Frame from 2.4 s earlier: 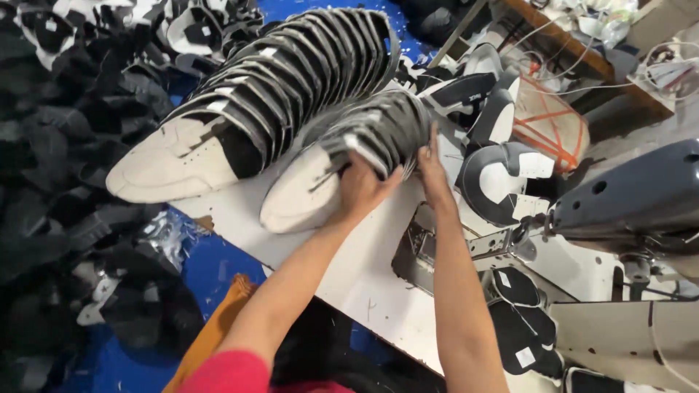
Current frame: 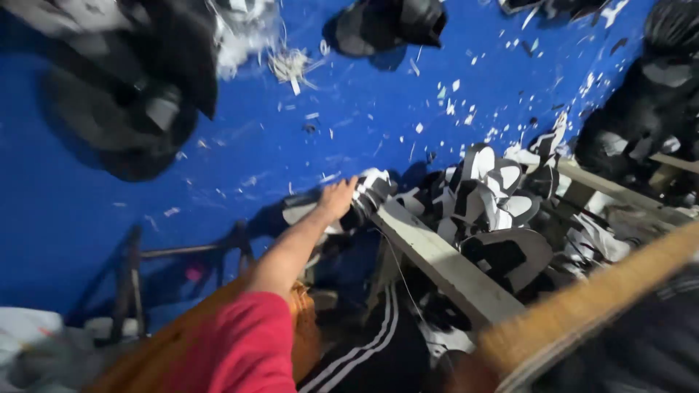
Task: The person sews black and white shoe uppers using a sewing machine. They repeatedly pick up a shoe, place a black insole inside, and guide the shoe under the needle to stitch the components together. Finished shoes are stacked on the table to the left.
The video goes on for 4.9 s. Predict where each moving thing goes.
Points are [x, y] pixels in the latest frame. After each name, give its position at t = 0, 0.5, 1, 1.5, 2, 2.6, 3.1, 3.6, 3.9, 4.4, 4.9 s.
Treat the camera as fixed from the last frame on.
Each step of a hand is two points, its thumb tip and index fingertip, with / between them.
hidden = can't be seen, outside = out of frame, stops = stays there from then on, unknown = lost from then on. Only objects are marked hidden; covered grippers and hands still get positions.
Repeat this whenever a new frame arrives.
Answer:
short stack of shoe uppers: [349, 200] [255, 213] [438, 269] [464, 181] [475, 166] stops
black and white shoe upper: hidden hidden hidden hidden [441, 213] [539, 346] [519, 338] [514, 330] [516, 330] [524, 339] outside
black padded shoe tongue: outside outside outside outside outside outside [575, 377] [558, 357] [578, 370] [596, 385] outside
left hand: [345, 194]/[354, 174] [242, 225]/[235, 189] [510, 296]/[577, 277] [479, 228]/[474, 206] [386, 231]/[431, 212] outside/[529, 379] [465, 378]/[496, 377] [453, 371]/[497, 371] [450, 375]/[507, 361] [483, 365]/[520, 364] outside/[518, 386]

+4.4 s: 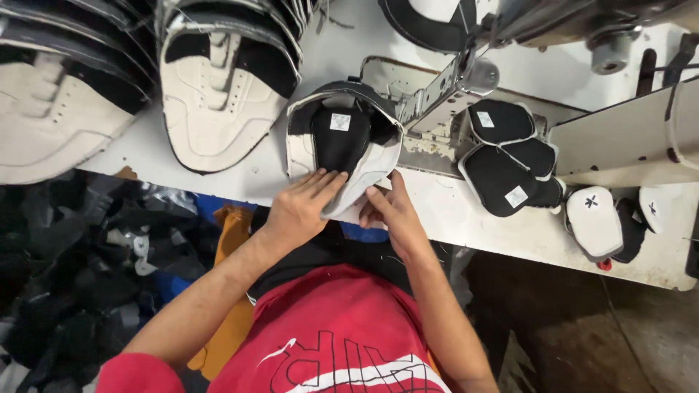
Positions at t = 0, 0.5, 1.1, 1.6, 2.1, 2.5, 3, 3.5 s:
black and white shoe upper: [344, 147] [385, 193] [387, 200] [402, 187] [482, 106] [486, 83] [481, 107] [481, 103]
black padded shoe tongue: [340, 136] [414, 216] [412, 218] [432, 216] [510, 107] [510, 84] [489, 93] [492, 86]
left hand: [328, 199]/[342, 171] [341, 212]/[345, 188] [345, 207]/[351, 187] [360, 200]/[365, 176] [430, 92]/[440, 70] [436, 80]/[441, 55] [430, 82]/[435, 62] [430, 78]/[435, 59]
right hand: [372, 187]/[376, 171] [430, 211]/[428, 191] [437, 214]/[437, 192] [463, 221]/[473, 190] [535, 121]/[578, 69] [544, 92]/[578, 48] [486, 75]/[474, 50] [539, 82]/[539, 64]

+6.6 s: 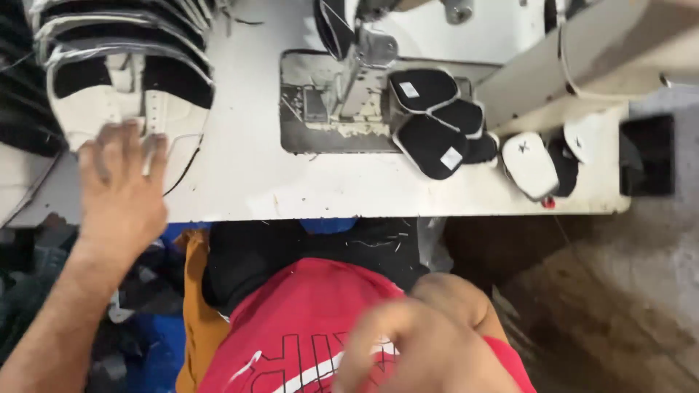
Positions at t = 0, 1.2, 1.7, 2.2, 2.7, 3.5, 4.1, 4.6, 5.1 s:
black and white shoe upper: [137, 131] [269, 156] [272, 155] [273, 157] [277, 143] [325, 197] [348, 184] [374, 73] [367, 80]
black padded shoe tongue: [423, 90] [325, 149] [261, 151] [254, 153] [263, 142] [351, 200] [367, 185] [396, 21] [390, 38]
left hand: [146, 188]/[157, 138] [299, 233]/[293, 196] [290, 233]/[294, 200] [292, 238]/[285, 188] [274, 200]/[267, 173] [288, 205]/[295, 186] [304, 194]/[309, 170] [327, 65]/[335, 48] [323, 66]/[329, 47]
right hand: outside [364, 168]/[371, 143] [291, 168]/[289, 143] [293, 173]/[292, 147] [326, 181]/[315, 168] [375, 201]/[376, 176] [406, 204]/[417, 164] [431, 77]/[456, 21] [417, 69]/[428, 23]

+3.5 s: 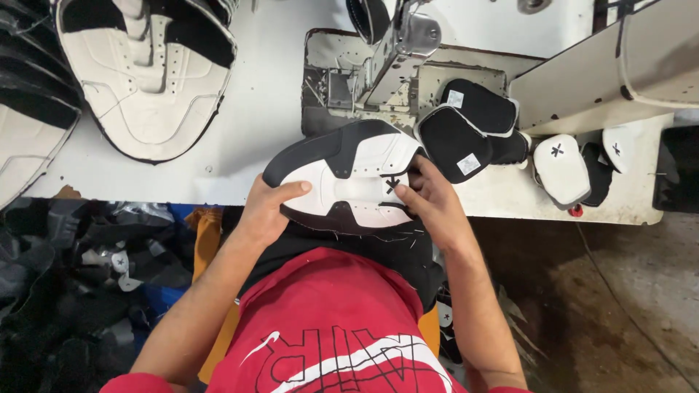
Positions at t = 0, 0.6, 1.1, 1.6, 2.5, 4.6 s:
black and white shoe upper: [344, 180] [369, 166] [413, 38] [403, 48] [406, 61] outside
black padded shoe tongue: [377, 188] [402, 176] outside [455, 7] [451, 26] hidden
left hand: [305, 186]/[312, 166] [324, 177]/[330, 151] [360, 35]/[370, 16] [355, 36]/[363, 14] [357, 40]/[363, 20] outside
right hand: [397, 188]/[399, 161] [432, 195]/[447, 153] [476, 56]/outside [461, 46]/outside [644, 57]/[665, 23] outside

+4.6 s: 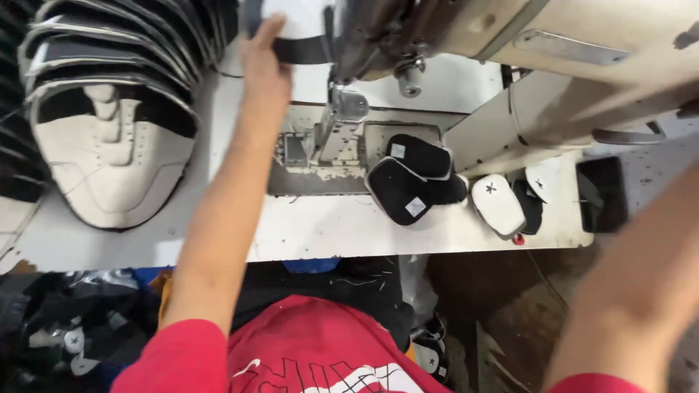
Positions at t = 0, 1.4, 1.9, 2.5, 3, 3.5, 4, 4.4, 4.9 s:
black and white shoe upper: [115, 153] [254, 183] [262, 182] [259, 183] [254, 170] [303, 214] [314, 218] [319, 216] [364, 152]
black padded shoe tongue: [419, 156] [300, 175] [253, 176] [237, 179] [247, 170] [331, 222] [340, 224] [341, 225] [394, 153]
left hand: [278, 21]/[267, 14] [280, 262]/[286, 226] [275, 253]/[282, 225] [280, 259]/[271, 212] [251, 225]/[247, 201] [271, 232]/[279, 215] [281, 232]/[285, 213] [285, 231]/[288, 211] [324, 155]/[330, 135]
right hand: [662, 107]/[661, 79] [321, 202]/[327, 166] [276, 193]/[274, 165] [277, 199]/[270, 171] [314, 201]/[302, 191] [356, 217]/[354, 196] [367, 219]/[369, 197] [367, 223]/[371, 200] [414, 187]/[444, 126]

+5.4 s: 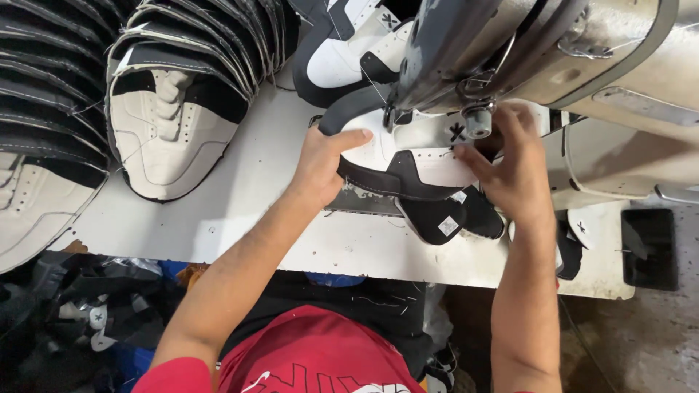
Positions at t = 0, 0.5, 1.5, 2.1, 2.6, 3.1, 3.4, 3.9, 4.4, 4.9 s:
black and white shoe upper: [402, 145] [397, 164] [408, 159] [408, 154] [415, 150] [365, 63] [371, 102] stops
black and white shoe upper: [175, 134] [175, 134] [175, 134] [175, 134] [175, 134] [175, 134] [175, 134] [230, 201] [288, 211] [284, 211]
black padded shoe tongue: [437, 133] [413, 136] [439, 135] [441, 129] [444, 120] hidden hidden hidden hidden hidden
black padded shoe tongue: [433, 217] [433, 217] [433, 217] [433, 217] [433, 217] [433, 217] [433, 217] [449, 213] [403, 222] [293, 193]
left hand: [367, 135]/[371, 116] [360, 137]/[364, 124] [367, 121]/[372, 108] [369, 108]/[374, 100] [355, 105]/[373, 102] [343, 61]/[342, 45] [257, 178]/[246, 129] [254, 274]/[266, 211] [293, 267]/[307, 241] [291, 268]/[306, 240]
right hand: [454, 149]/[476, 103] [413, 129]/[407, 116] [624, 202]/[695, 182] unknown

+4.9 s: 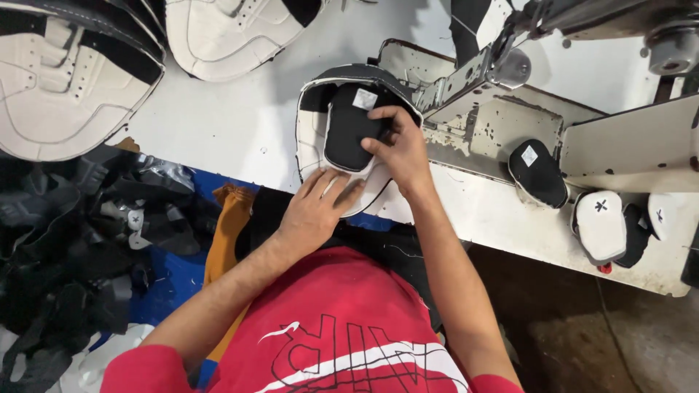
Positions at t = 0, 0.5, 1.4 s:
black and white shoe upper: [352, 140] [352, 135] [404, 169]
black padded shoe tongue: [353, 128] [352, 126] [443, 191]
left hand: [338, 207]/[360, 181] [343, 216]/[357, 166] [343, 185]/[347, 164]
right hand: [362, 145]/[372, 116] [359, 147]/[368, 119] [466, 185]/[465, 155]

